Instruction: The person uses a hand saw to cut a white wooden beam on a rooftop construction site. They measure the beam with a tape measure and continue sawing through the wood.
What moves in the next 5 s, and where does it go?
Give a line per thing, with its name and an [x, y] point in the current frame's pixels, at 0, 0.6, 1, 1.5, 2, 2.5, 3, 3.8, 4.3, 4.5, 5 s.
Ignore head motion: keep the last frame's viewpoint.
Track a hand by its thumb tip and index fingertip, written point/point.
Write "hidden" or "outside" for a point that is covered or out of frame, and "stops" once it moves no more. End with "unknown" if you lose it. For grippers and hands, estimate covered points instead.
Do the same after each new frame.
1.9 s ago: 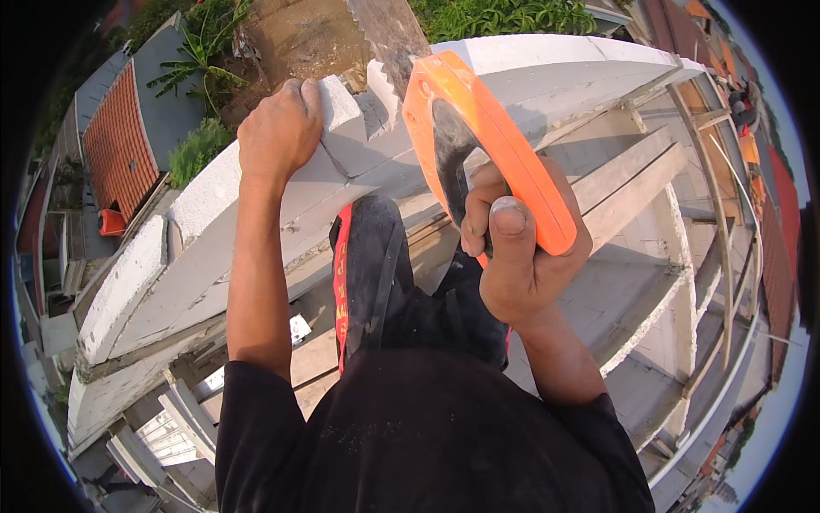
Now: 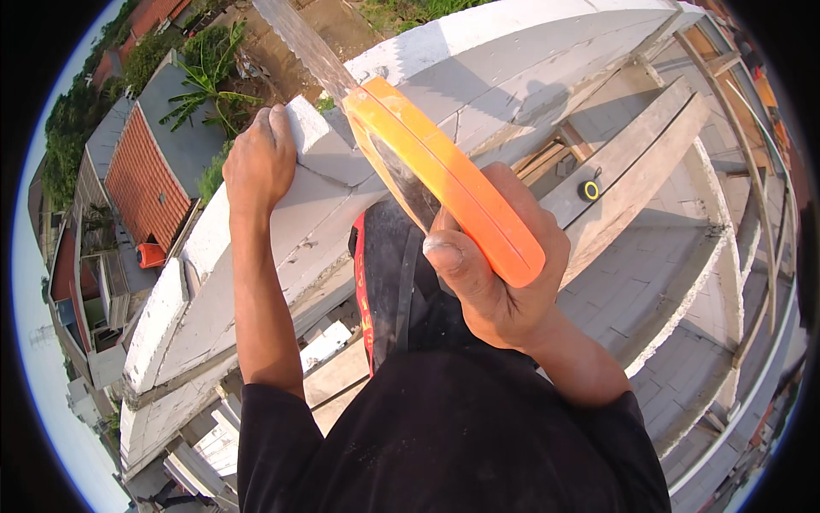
hand saw with orange handle: [372, 103] [382, 166] [379, 130] [431, 226] [446, 260] [434, 236] [465, 257] [418, 176] [413, 203] [445, 205] [399, 177]
right hand: [407, 235]/[426, 201] [402, 219]/[414, 210] [408, 213]/[420, 201] [456, 304]/[475, 281] [451, 327]/[472, 302] [452, 311]/[476, 290] [493, 340]/[505, 313] [452, 238]/[463, 236] [446, 273]/[452, 242] [460, 300]/[467, 242] [444, 230]/[449, 220]

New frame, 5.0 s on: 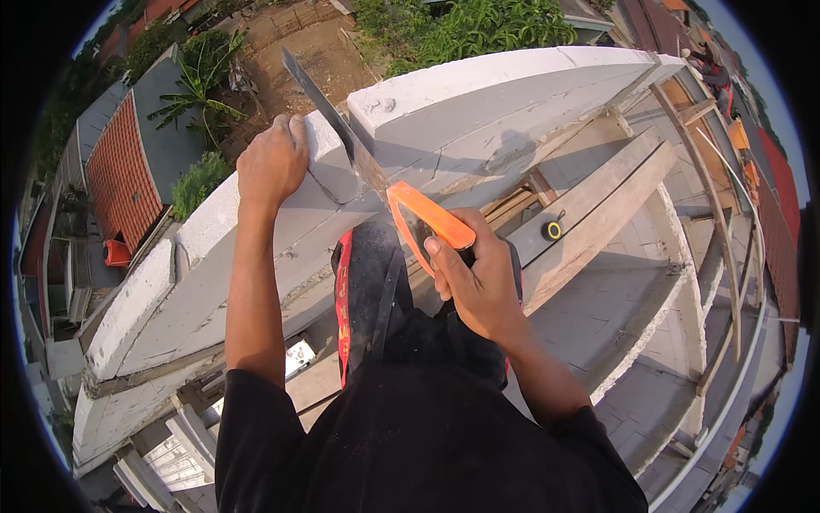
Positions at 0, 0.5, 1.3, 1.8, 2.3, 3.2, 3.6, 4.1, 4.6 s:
hand saw with orange handle: [397, 192] [387, 172] [381, 168] [503, 111] [534, 131] [507, 134] [437, 136] [466, 100] [622, 208]
left hand: [295, 121]/[284, 131] [297, 120]/[286, 132] [294, 120]/[283, 137] [327, 100]/[307, 96] [388, 163]/[346, 129] [365, 147]/[342, 135] [309, 123]/[284, 154] [309, 135]/[300, 150] [318, 138]/[312, 157]
right hand: [432, 239]/[434, 234] [426, 204]/[421, 204] [400, 214]/[408, 204] [550, 198]/[537, 185] [586, 210]/[566, 198] [552, 210]/[538, 197] [479, 220]/[475, 195] [544, 177]/[555, 204] [705, 303]/[706, 346]

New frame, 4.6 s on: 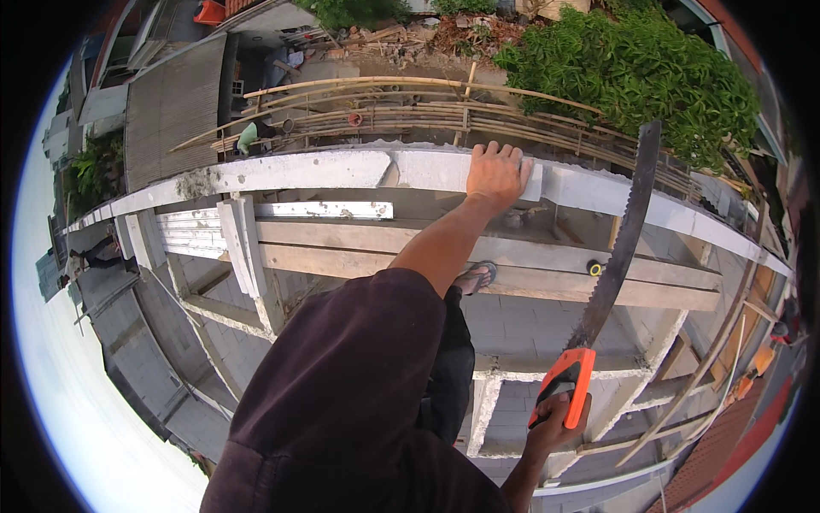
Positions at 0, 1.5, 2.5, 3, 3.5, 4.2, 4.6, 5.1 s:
hand saw with orange handle: [579, 355] [581, 206] [548, 219] [542, 225] [542, 227] [527, 248] [519, 291] [517, 322]
left hand: [528, 164]/[514, 161] [515, 158]/[501, 154] [523, 163]/[509, 158] [522, 162]/[509, 155] [522, 162]/[509, 156] [513, 156]/[501, 147] stops
right hand: [566, 392]/[560, 400] [569, 247]/[566, 247] [545, 247]/[541, 257] [539, 255]/[536, 261] [531, 256]/[530, 264] [518, 286]/[520, 286] [511, 316]/[515, 317] [512, 346]/[515, 348]

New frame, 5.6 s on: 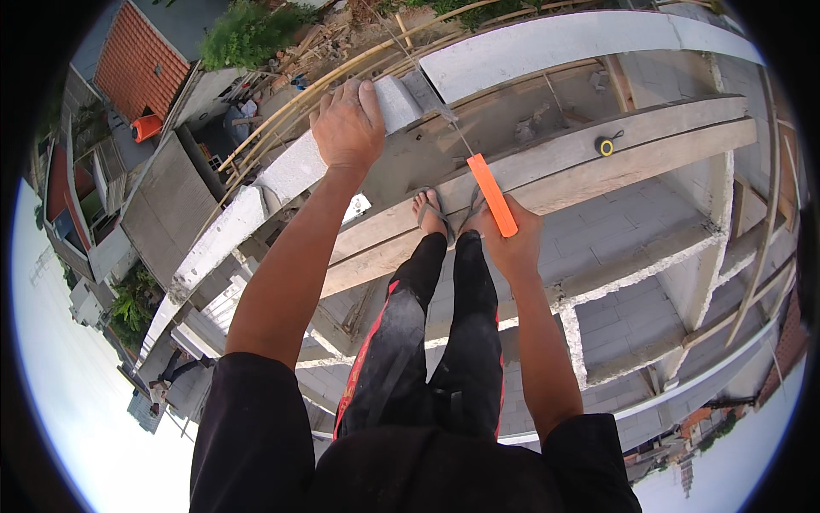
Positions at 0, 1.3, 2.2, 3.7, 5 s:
hand saw with orange handle: [477, 163] [484, 230] [646, 216] [475, 171] [458, 170]
left hand: [367, 89]/[361, 93] [366, 84]/[358, 82] [352, 77]/[332, 79] [366, 85]/[349, 81] [360, 86]/[348, 81]
right hand: [488, 210]/[491, 212] [489, 269]/[491, 266] [628, 257]/[615, 240] [491, 215]/[489, 199] [468, 215]/[476, 199]

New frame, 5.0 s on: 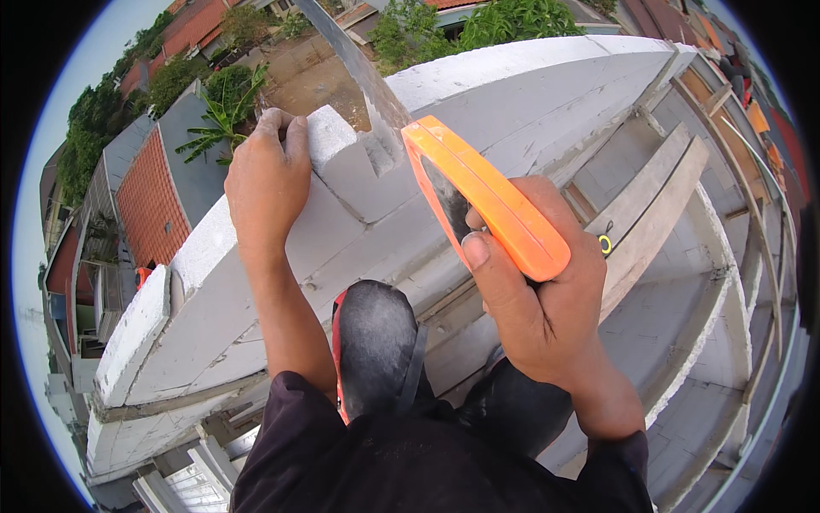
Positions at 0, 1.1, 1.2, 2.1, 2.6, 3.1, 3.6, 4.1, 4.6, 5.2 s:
hand saw with orange handle: [423, 133] [399, 179] [392, 181] [448, 156] [436, 124] [421, 103] [403, 92] [408, 77] [408, 124] [415, 153]
left hand: [300, 119]/[291, 130] [287, 136]/[294, 127] [287, 137]/[294, 128] [289, 124]/[290, 125] [296, 124]/[294, 128] stops
right hand: [464, 243]/[472, 210] [402, 273]/[431, 240] [395, 281]/[424, 247] [478, 251]/[477, 227] [489, 248]/[488, 206] [469, 227]/[476, 202] [455, 211]/[458, 190] [457, 222]/[454, 177] [452, 221]/[455, 202] [453, 196]/[439, 206]

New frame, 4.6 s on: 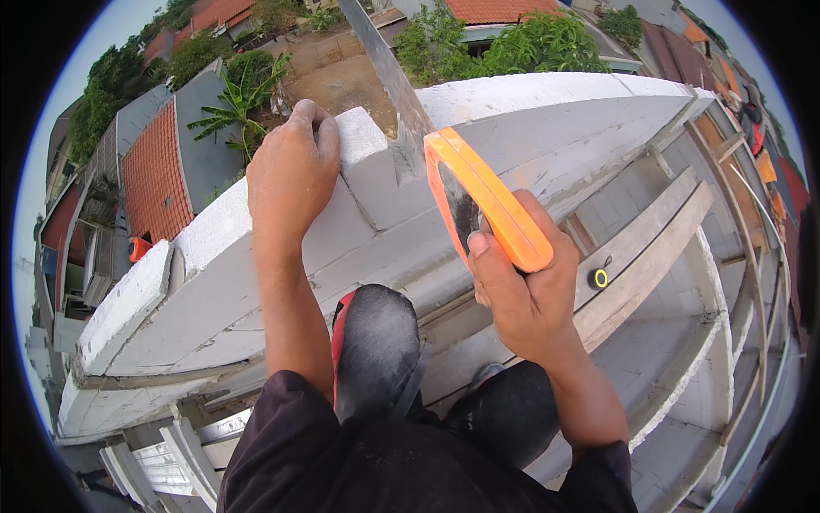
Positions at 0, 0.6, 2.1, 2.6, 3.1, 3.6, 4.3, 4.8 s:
hand saw with orange handle: [439, 141] [440, 169] [682, 200] [615, 138] [460, 109] [469, 78] [444, 171] [459, 144]
left hand: [324, 125]/[319, 130] [321, 121]/[315, 124] [384, 132]/[358, 106] [424, 279]/[427, 245] [354, 193]/[299, 126] [355, 187]/[308, 126] stops
right hand: [470, 241]/[474, 223] [471, 217]/[455, 224] [657, 288]/[652, 246] [587, 296]/[606, 233] [508, 234]/[506, 186] [521, 159]/[494, 157] [460, 212]/[466, 204] [496, 232]/[478, 220]

